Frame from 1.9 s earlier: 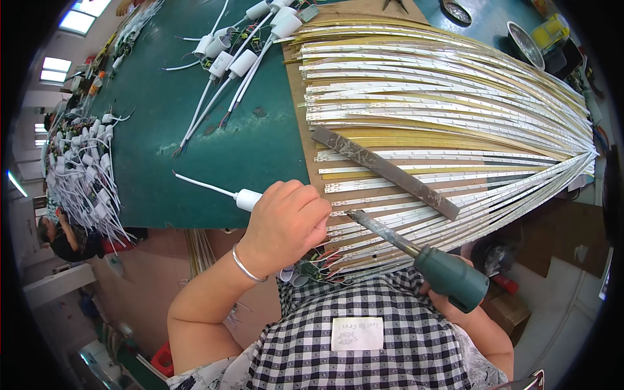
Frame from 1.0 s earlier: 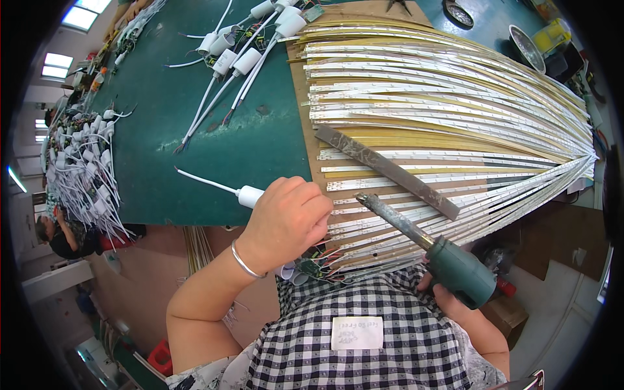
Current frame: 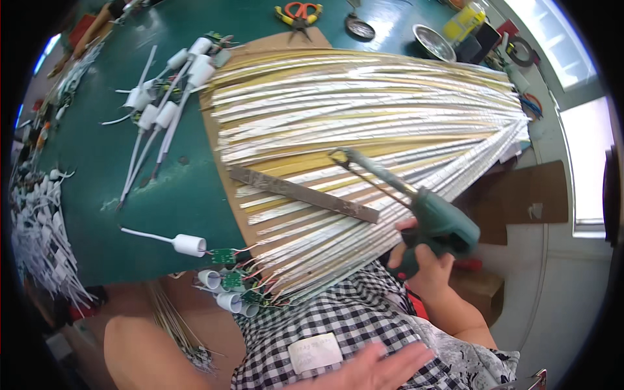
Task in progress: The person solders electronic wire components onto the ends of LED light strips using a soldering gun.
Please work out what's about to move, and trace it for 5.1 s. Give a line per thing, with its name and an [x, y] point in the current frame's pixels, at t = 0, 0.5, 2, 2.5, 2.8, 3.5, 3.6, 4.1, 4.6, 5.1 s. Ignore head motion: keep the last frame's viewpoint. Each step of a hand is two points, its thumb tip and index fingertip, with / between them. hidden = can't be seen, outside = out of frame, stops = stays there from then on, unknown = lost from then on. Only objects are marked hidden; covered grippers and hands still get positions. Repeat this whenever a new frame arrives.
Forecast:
green soldering gun: [431, 213] [471, 201] [435, 204] [351, 212] [363, 206] [390, 199] [399, 208] [403, 254] [394, 261] [383, 264]
white socket with cable and circuit board: [148, 117] [148, 117] [175, 190] [246, 262] [244, 262] [197, 232] [200, 220] [201, 222] [193, 218] [191, 216]
left hand: [341, 347]/[351, 321] [398, 332]/[400, 299] [208, 186]/[211, 155] [318, 256]/[319, 231] [314, 252]/[322, 232] [264, 238]/[266, 231] [267, 239]/[266, 232] [267, 240]/[266, 237] [258, 242]/[261, 242] [260, 233]/[260, 233]
right hand: [419, 248]/[416, 216] [457, 225]/[446, 203] [405, 242]/[403, 221] [328, 244]/[338, 213] [337, 242]/[346, 218] [361, 242]/[364, 234] [369, 249]/[371, 243] [380, 283]/[379, 274] [374, 288]/[371, 277] [373, 286]/[365, 277]

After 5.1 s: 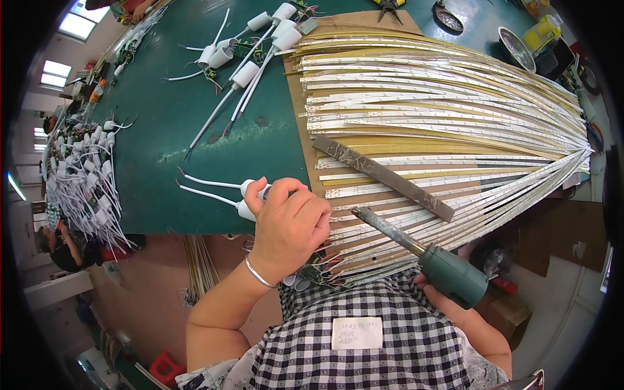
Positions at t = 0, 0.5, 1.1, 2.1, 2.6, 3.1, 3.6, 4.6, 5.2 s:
green soldering gun: [439, 265] [434, 260] [432, 248] [350, 186] [383, 179] [387, 180] [404, 177] [480, 204] [457, 204]
white socket with cable and circuit board: [253, 189] [251, 189] [251, 188] [266, 193] [255, 187] stops
left hand: [322, 214]/[324, 214] [321, 213]/[324, 213] [323, 210]/[324, 210] [328, 237]/[327, 232] [320, 217]/[326, 212] [321, 215]/[329, 211] [322, 216]/[331, 210] [323, 213]/[329, 210] [328, 210]/[331, 211]
right hand: [424, 286]/[419, 275] [420, 286]/[417, 275] [418, 278]/[418, 262] [344, 236]/[348, 213] [362, 239]/[367, 197] [363, 236]/[367, 201] [371, 236]/[384, 185] [432, 244]/[445, 201] [417, 254]/[410, 244]

